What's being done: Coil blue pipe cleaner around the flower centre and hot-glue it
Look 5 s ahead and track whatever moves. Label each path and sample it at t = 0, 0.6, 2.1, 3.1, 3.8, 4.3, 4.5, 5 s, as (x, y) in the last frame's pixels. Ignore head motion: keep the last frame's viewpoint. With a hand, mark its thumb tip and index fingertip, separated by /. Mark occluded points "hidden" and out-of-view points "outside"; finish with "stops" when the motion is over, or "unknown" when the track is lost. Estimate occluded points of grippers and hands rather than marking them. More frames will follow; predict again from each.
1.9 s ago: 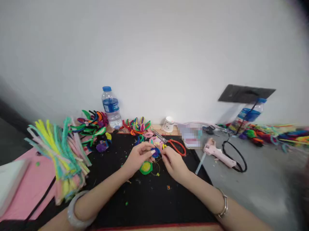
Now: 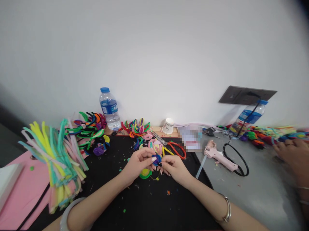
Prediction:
blue and purple pipe cleaner coil: (157, 160) (158, 161) (163, 159) (159, 167) stops
left hand: (157, 158)/(156, 155) (158, 160)/(157, 158) (152, 161)/(159, 151) (155, 171)/(163, 164) (156, 169)/(163, 165) (156, 169)/(162, 166) stops
right hand: (158, 163)/(160, 171) (158, 166)/(159, 155) (160, 164)/(160, 160) (158, 175)/(158, 166) stops

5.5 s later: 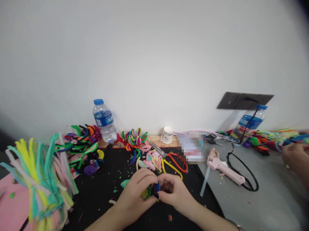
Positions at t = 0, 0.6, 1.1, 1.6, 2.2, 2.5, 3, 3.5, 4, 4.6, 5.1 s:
left hand: (153, 190)/(159, 187) (157, 193)/(160, 187) (158, 192)/(162, 188) (159, 193)/(161, 188) (156, 190)/(158, 185) (157, 193)/(158, 186) (158, 194)/(159, 187) (155, 190)/(159, 185) (156, 191)/(160, 187) (150, 188)/(158, 187) (149, 188)/(157, 187)
right hand: (154, 198)/(156, 189) (156, 197)/(157, 188) (157, 197)/(156, 190) (157, 193)/(155, 191) (162, 177)/(155, 185) (163, 176)/(155, 185) (164, 175)/(155, 185) (162, 175)/(154, 182) (162, 175)/(154, 180) (154, 197)/(153, 185) (153, 194)/(158, 191)

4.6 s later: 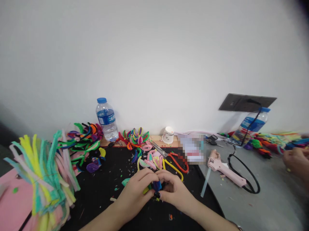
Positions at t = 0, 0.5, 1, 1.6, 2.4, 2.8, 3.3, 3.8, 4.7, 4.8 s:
right hand: (155, 196)/(154, 184) (154, 193)/(159, 190) (154, 193)/(160, 190) (155, 192)/(160, 190) (154, 193)/(159, 191) (154, 192)/(158, 190) (155, 193)/(156, 191) (155, 193)/(153, 191) stops

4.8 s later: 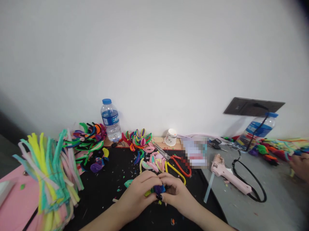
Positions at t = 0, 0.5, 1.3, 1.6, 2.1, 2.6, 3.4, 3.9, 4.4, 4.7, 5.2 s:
right hand: (157, 198)/(155, 192) (158, 197)/(157, 194) (157, 200)/(161, 195) (157, 198)/(159, 194) (156, 199)/(158, 196) (157, 198)/(159, 195) (157, 200)/(161, 195) (157, 201)/(159, 196) (157, 200)/(158, 195) (157, 199)/(158, 195) (158, 196)/(159, 193)

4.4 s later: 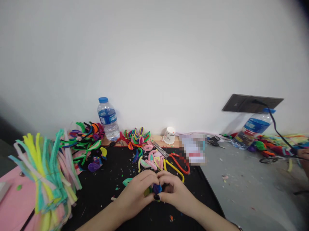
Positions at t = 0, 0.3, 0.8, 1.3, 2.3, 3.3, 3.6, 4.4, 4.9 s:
blue and purple pipe cleaner coil: (157, 189) (157, 188) (158, 186) (159, 180) stops
left hand: (156, 192)/(158, 193) (157, 191)/(159, 192) (157, 190)/(162, 187) (153, 188)/(159, 177) (147, 177)/(145, 156) (144, 164)/(139, 150) (147, 165)/(138, 148) (143, 162)/(139, 149) (149, 168)/(145, 158)
right hand: (155, 198)/(156, 193) (155, 197)/(156, 193) (156, 194)/(157, 191) (159, 190)/(158, 186) stops

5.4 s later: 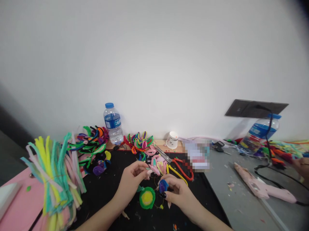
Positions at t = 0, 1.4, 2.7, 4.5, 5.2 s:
blue and purple pipe cleaner coil: (163, 186) (162, 186) (161, 189) (154, 175) (153, 172)
pink hot glue gun: (261, 187) (261, 187) (261, 187) (222, 171) (180, 174)
left hand: (150, 170)/(148, 169) (145, 162)/(142, 170) (159, 189)/(163, 181) (153, 171)/(150, 167) (152, 170)/(148, 167)
right hand: (162, 194)/(160, 192) (162, 196)/(162, 194) (162, 198)/(159, 199) (211, 178)/(217, 187) (177, 181)/(175, 179)

